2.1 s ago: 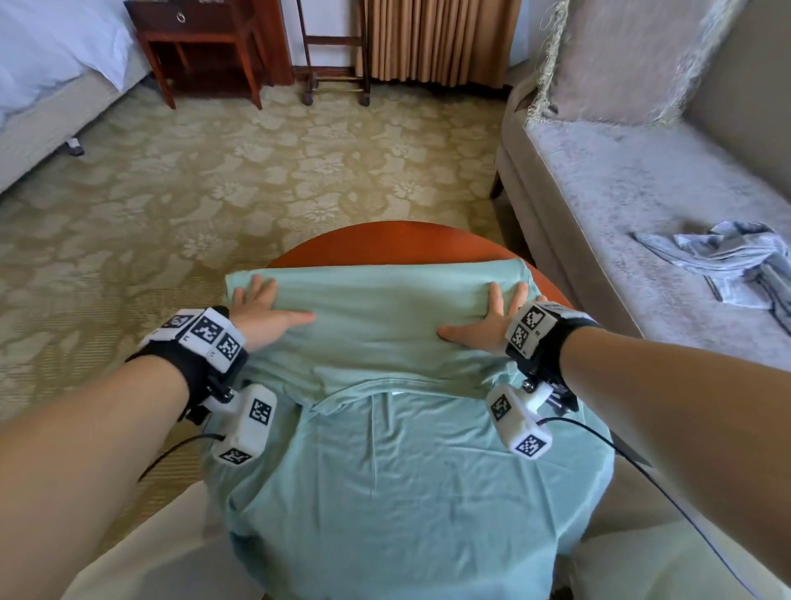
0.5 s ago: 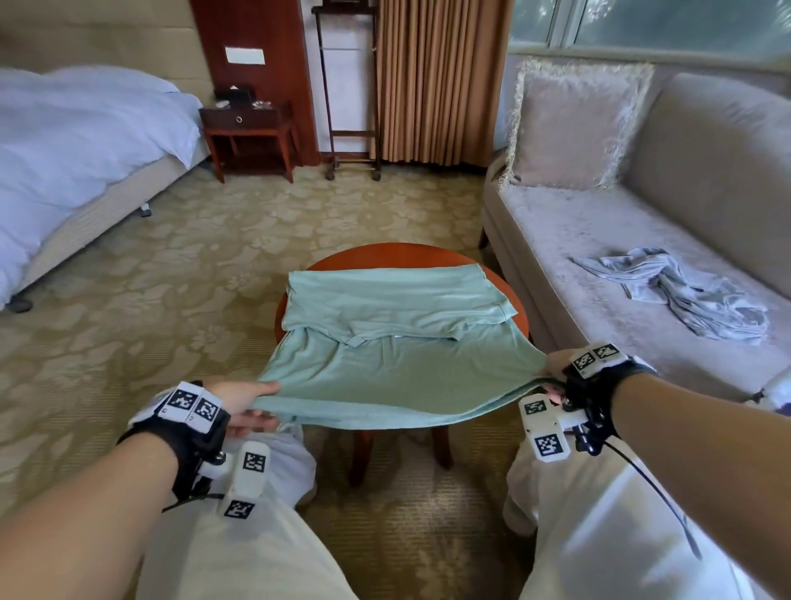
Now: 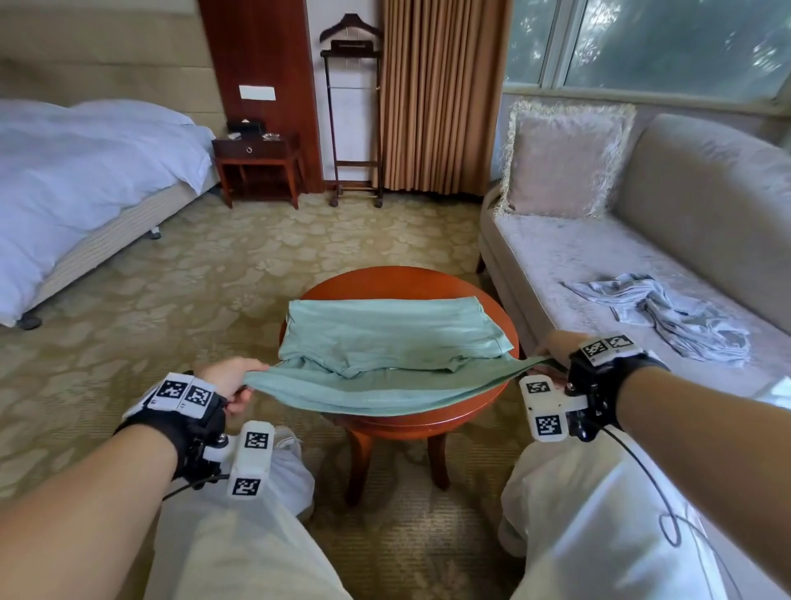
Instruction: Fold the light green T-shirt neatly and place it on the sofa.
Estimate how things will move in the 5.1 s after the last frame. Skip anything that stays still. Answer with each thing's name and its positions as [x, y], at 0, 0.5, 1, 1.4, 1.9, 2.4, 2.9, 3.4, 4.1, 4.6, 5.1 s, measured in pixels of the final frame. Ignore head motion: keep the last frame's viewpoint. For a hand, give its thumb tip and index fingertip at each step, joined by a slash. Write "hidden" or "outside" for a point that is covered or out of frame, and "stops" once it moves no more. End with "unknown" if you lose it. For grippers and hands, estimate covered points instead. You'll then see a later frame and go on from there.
light green T-shirt: [393, 356] [392, 329] [392, 325] [389, 333] [387, 332] [387, 329] [384, 321] [379, 331] [403, 349] [409, 349] [413, 341]
left hand: [265, 368]/[256, 379] [260, 293]/[259, 309] [287, 289]/[286, 292] [287, 287]/[279, 305] [298, 295]/[286, 295] [323, 304]/[301, 279] [337, 314]/[331, 304] [333, 353]/[307, 349] [378, 403]/[362, 402] [375, 389]/[340, 361] [370, 345]/[371, 312]

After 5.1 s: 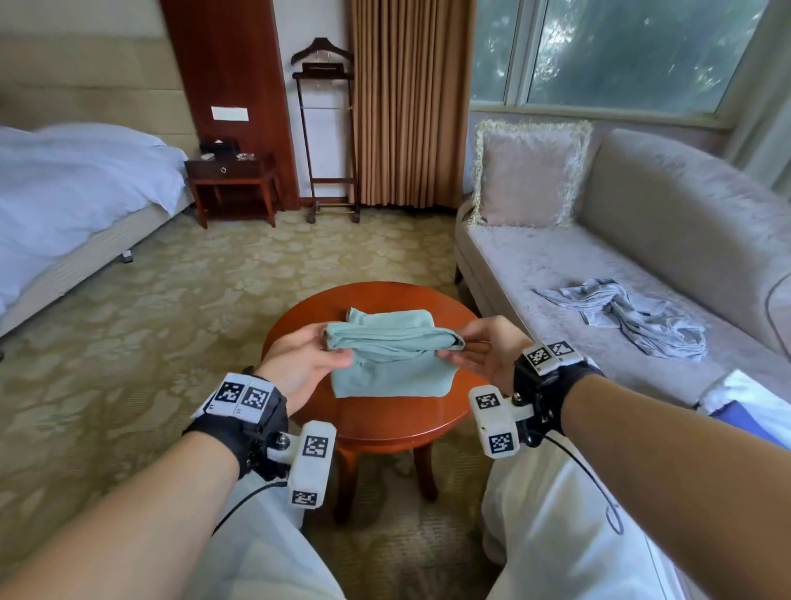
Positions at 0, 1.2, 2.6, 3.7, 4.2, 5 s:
light green T-shirt: [392, 355] [393, 341] [395, 354] [387, 353] [393, 348] [387, 371]
left hand: [351, 362]/[351, 330] [360, 295]/[349, 308] [361, 371]/[345, 335] [344, 349]/[345, 347] [354, 327]/[351, 329] [371, 355]/[328, 356]
right hand: [456, 343]/[449, 338] [428, 297]/[435, 304] [424, 371]/[432, 366] [424, 353]/[436, 347] [437, 323]/[442, 341] [418, 357]/[435, 363]

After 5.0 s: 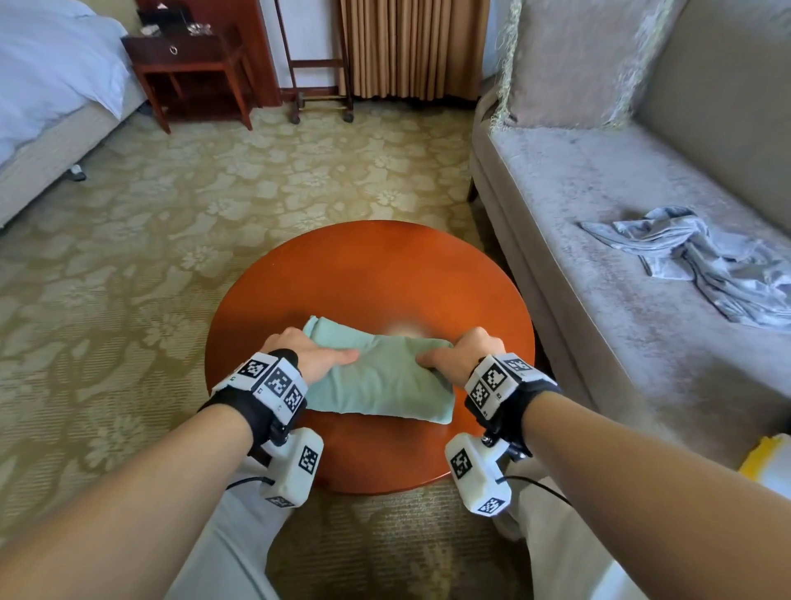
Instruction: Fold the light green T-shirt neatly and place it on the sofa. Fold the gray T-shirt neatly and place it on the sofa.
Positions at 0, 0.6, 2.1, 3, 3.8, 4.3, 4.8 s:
light green T-shirt: [381, 375] [386, 393] outside outside outside hidden hidden
left hand: [357, 353]/[299, 346] [372, 366]/[299, 353] outside outside outside outside [758, 273]/[763, 273]
right hand: [426, 358]/[451, 365] [437, 389]/[447, 394] outside outside outside outside outside

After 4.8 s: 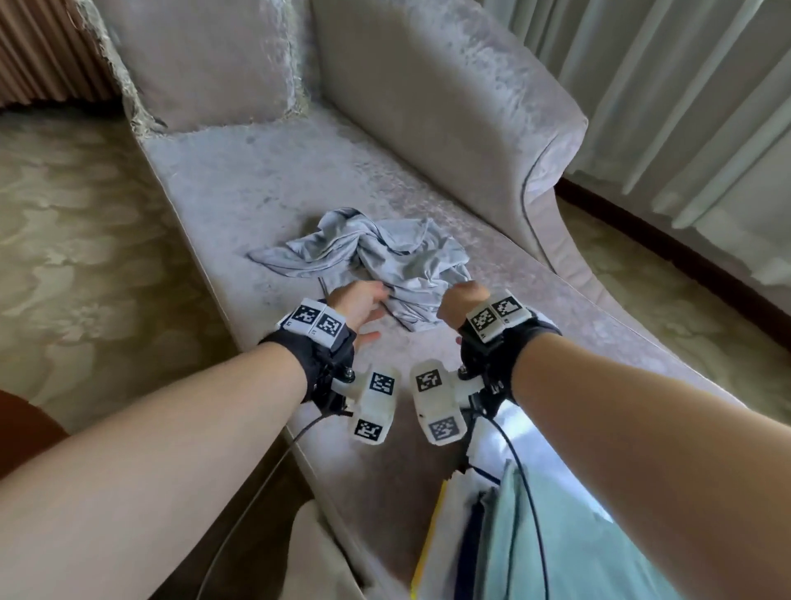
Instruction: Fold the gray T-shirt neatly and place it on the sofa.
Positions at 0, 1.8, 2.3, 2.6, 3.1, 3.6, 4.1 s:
gray printed T-shirt: [371, 256] outside outside outside outside outside hidden

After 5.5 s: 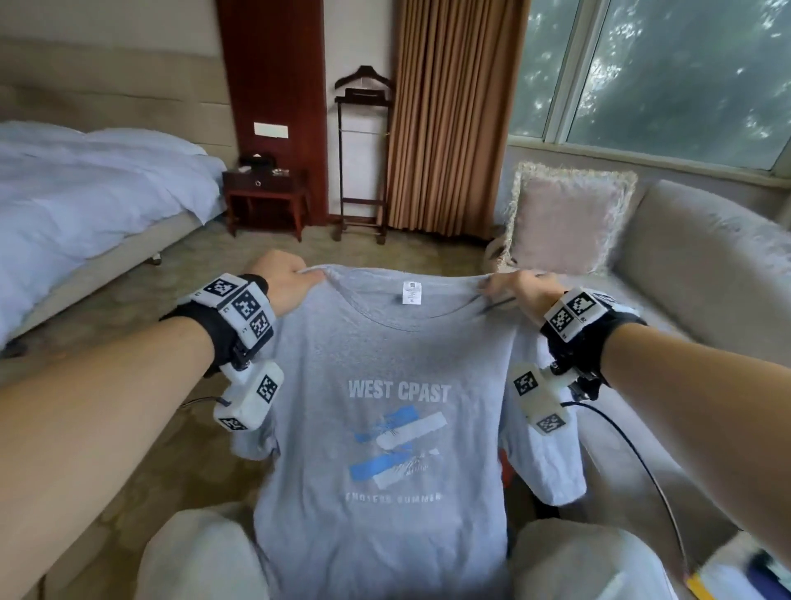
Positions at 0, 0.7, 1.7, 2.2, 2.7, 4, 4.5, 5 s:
gray printed T-shirt: [395, 427] [391, 441] [394, 441] [394, 443] [391, 442] [391, 436] [385, 444] [379, 444]
left hand: [320, 271]/[299, 293] [349, 335]/[323, 342] [450, 382]/[415, 357] [469, 397]/[422, 364] [472, 399]/[423, 364] [348, 331]/[348, 329] [287, 387]/[270, 397] [260, 343]/[245, 352]
right hand: [479, 293]/[485, 302] [448, 345]/[458, 353] [489, 374]/[507, 380] unknown

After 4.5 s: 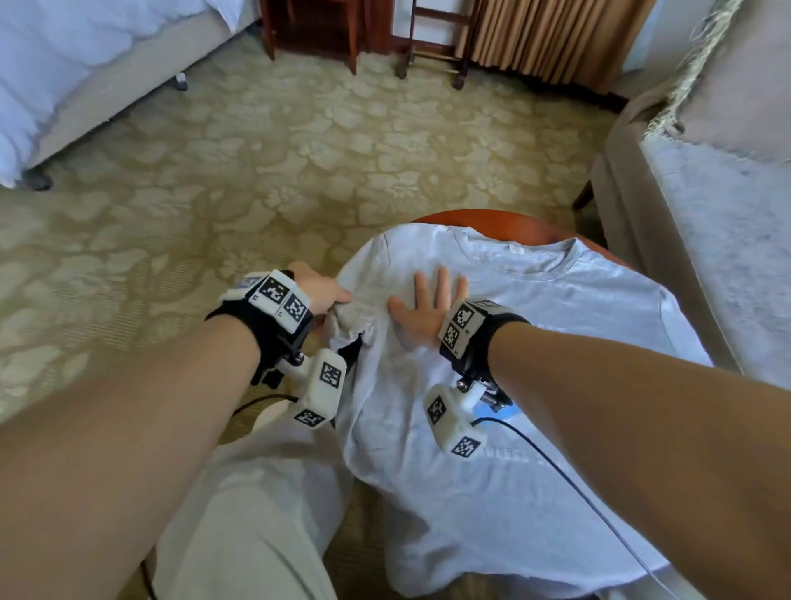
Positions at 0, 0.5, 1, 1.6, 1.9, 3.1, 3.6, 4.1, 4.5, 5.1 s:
gray printed T-shirt: [501, 402] [494, 403] [499, 400] [510, 413] [513, 423] [502, 406] [502, 400] [513, 404] [508, 396] hidden
left hand: [361, 297]/[334, 306] [323, 225]/[297, 235] [351, 313]/[344, 329] [332, 386]/[331, 380] [360, 436]/[358, 426] [338, 318]/[351, 325] [332, 276]/[332, 272] [415, 332]/[404, 336] [412, 319]/[404, 278] [566, 279]/[534, 276]
right hand: [388, 306]/[415, 276] [389, 292]/[416, 280] [385, 298]/[414, 283] [387, 302]/[414, 266] [412, 373]/[447, 314] [329, 384]/[371, 292] [384, 338]/[412, 286] [494, 270]/[497, 279] [583, 316]/[594, 316] unknown

